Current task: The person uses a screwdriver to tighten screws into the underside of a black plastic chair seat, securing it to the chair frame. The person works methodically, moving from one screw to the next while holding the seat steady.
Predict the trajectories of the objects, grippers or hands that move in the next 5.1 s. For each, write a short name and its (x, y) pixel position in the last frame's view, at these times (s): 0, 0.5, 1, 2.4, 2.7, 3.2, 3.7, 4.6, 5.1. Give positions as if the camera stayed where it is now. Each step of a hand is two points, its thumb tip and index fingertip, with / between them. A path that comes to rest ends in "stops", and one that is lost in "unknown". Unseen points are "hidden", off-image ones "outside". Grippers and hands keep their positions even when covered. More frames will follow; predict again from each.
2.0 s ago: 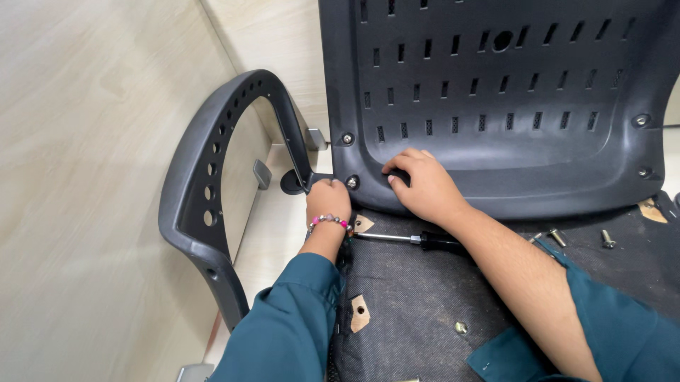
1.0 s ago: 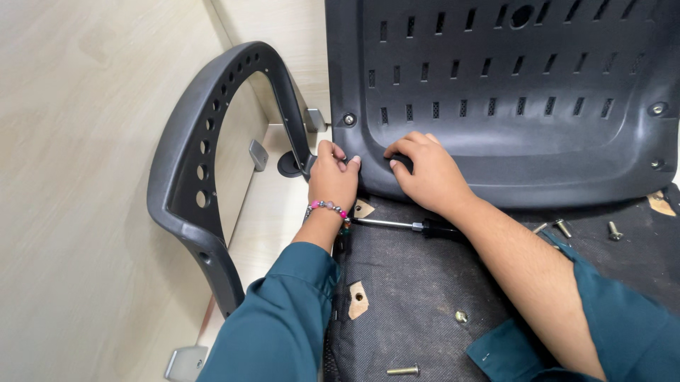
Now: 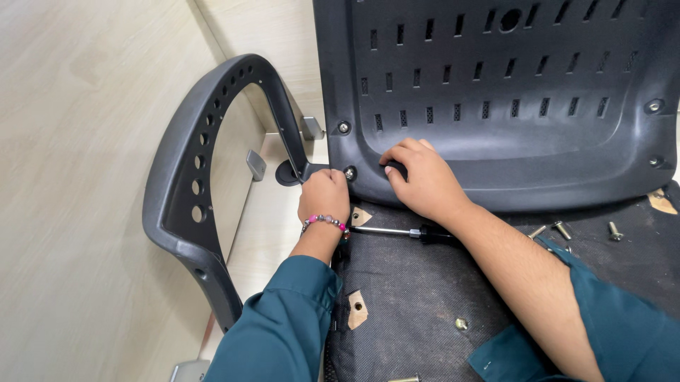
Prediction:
left hand: (341, 165)/(339, 180) (335, 163)/(337, 184) (336, 165)/(339, 179) (350, 168)/(344, 178) (347, 164)/(340, 182) (344, 169)/(337, 180) (353, 171)/(342, 181) (345, 169)/(345, 182) (357, 170)/(341, 178)
right hand: (389, 171)/(385, 163) (387, 172)/(383, 163) (388, 172)/(383, 164) (396, 204)/(387, 166) stops

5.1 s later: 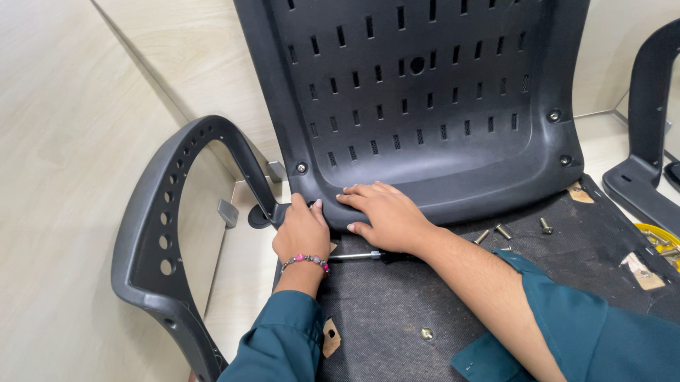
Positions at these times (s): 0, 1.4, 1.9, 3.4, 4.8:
left hand: (315, 201)/(303, 211) (312, 198)/(307, 214) (301, 200)/(304, 213) (293, 201)/(296, 212) (352, 240)/(339, 247)

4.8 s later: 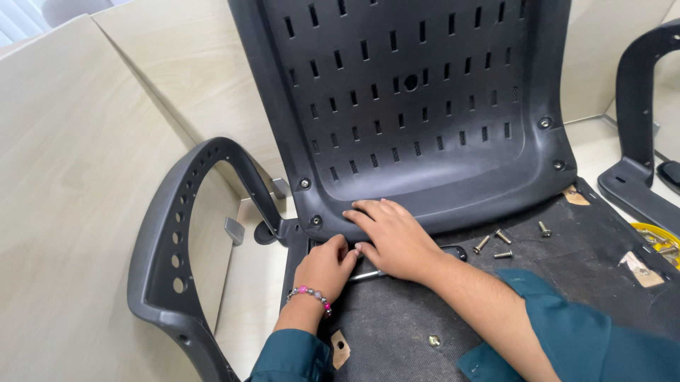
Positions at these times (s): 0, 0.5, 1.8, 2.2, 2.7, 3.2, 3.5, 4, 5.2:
black-handled screwdriver: (382, 273) (382, 273) (437, 270) (423, 205) (371, 208) (329, 210) (324, 211) (322, 218) (306, 219)
silver screw: (304, 184) (304, 184) hidden hidden hidden hidden (295, 173) hidden (300, 179)
left hand: (355, 251)/(343, 259) (354, 269)/(338, 260) (332, 198)/(309, 168) (324, 199)/(307, 176) (311, 188)/(302, 177) (297, 171)/(299, 174) (293, 167)/(302, 173) (298, 177)/(306, 182) (296, 175)/(304, 183)
right hand: (356, 248)/(347, 212) (355, 281)/(352, 231) (397, 276)/(399, 267) (398, 202)/(398, 203) (360, 201)/(353, 200) (313, 206)/(306, 198) (307, 205)/(302, 206) (317, 219)/(310, 218) (316, 222)/(309, 215)

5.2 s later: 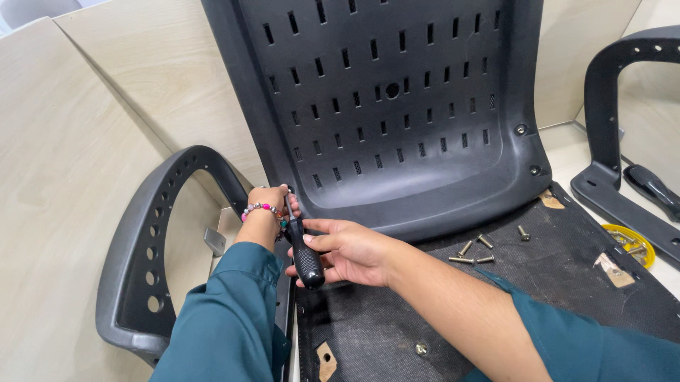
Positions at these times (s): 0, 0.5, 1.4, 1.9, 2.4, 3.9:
left hand: (284, 185)/(292, 194) (287, 185)/(294, 194) (283, 185)/(290, 189) (281, 186)/(296, 196) (291, 202)/(306, 207) (293, 199)/(301, 191)
right hand: (307, 234)/(299, 227) (304, 230)/(296, 240) (308, 229)/(285, 243) (301, 221)/(288, 240) (301, 231)/(285, 244) (308, 224)/(290, 243)

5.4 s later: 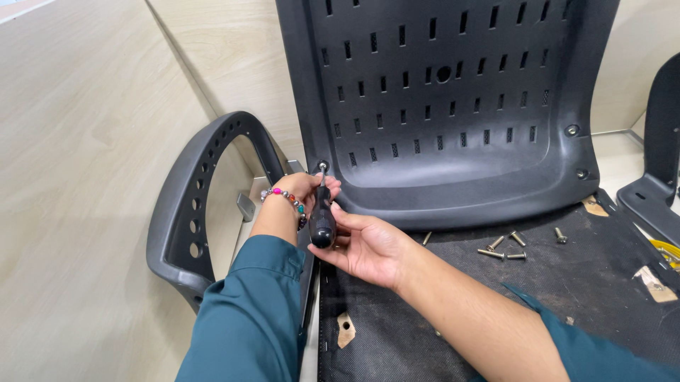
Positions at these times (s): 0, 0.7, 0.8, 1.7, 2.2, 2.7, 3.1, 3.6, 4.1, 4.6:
black-handled screwdriver: (323, 205) (332, 211) (334, 213) (333, 206) (341, 211) (355, 223) (382, 233) (406, 241) (410, 244) (408, 247)
silver screw: (322, 166) (324, 166) (325, 167) (325, 167) (329, 167) hidden hidden hidden hidden (306, 162)
left hand: (320, 173)/(328, 180) (322, 172)/(333, 185) (327, 175)/(335, 186) (324, 176)/(333, 178) (329, 165)/(318, 162) (331, 169)/(324, 168) (334, 170)/(323, 171) (331, 165)/(321, 167) (332, 161)/(320, 167) (326, 163)/(319, 172)
right hand: (334, 204)/(318, 211) (340, 203)/(324, 212) (336, 201)/(322, 209) (351, 205)/(330, 214) (349, 204)/(337, 224) (352, 229)/(348, 240) (394, 267)/(390, 261) (428, 265)/(426, 242) (433, 268)/(432, 244) (436, 240)/(438, 227)

